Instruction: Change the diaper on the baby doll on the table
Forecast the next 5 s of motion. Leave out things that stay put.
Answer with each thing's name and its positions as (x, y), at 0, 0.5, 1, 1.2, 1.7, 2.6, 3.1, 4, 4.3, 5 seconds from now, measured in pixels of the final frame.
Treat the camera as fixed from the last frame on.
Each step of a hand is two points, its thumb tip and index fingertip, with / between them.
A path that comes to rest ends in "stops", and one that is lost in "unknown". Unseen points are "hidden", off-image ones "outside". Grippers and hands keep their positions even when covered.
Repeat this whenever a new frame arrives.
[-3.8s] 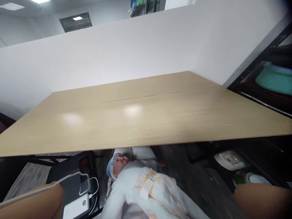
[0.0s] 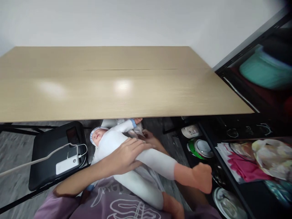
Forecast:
baby doll in white outfit: (120, 152) (120, 153) (122, 155) (120, 156) (127, 166) (127, 96) (122, 72) (122, 66) (121, 63) (121, 63)
white disposable diaper: (140, 139) (125, 122) (125, 122) (125, 122) (125, 122) (125, 122) (125, 122) (125, 122) (125, 122) (131, 134)
left hand: (144, 161)/(154, 148) (146, 172)/(159, 160) (151, 180)/(161, 164) (113, 165)/(107, 158) (95, 168)/(85, 159) (107, 89)/(102, 85) (107, 70)/(101, 67) (102, 69)/(97, 64) (103, 68)/(95, 60) unknown

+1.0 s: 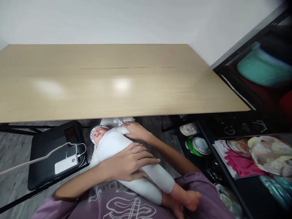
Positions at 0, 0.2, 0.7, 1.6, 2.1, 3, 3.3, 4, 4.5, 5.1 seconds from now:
baby doll in white outfit: (121, 153) (119, 154) (125, 165) (125, 95) (120, 70) (120, 64) (118, 62) stops
white disposable diaper: (123, 121) (123, 121) (123, 121) (123, 121) (123, 121) (123, 121) (123, 121) (129, 132) (139, 157) (124, 131)
left hand: (149, 178)/(159, 162) (111, 164)/(105, 158) (94, 167)/(84, 158) (105, 88)/(99, 84) (105, 68)/(98, 66) (100, 68)/(95, 63) (101, 67)/(93, 58) unknown
right hand: (125, 133)/(121, 127) (121, 132)/(118, 129) (130, 136)/(125, 128) (140, 87)/(144, 83) (132, 65)/(136, 63) (139, 68)/(142, 58) (139, 74)/(141, 58) (132, 122)/(132, 126) (146, 156)/(145, 143) (134, 133)/(135, 126)

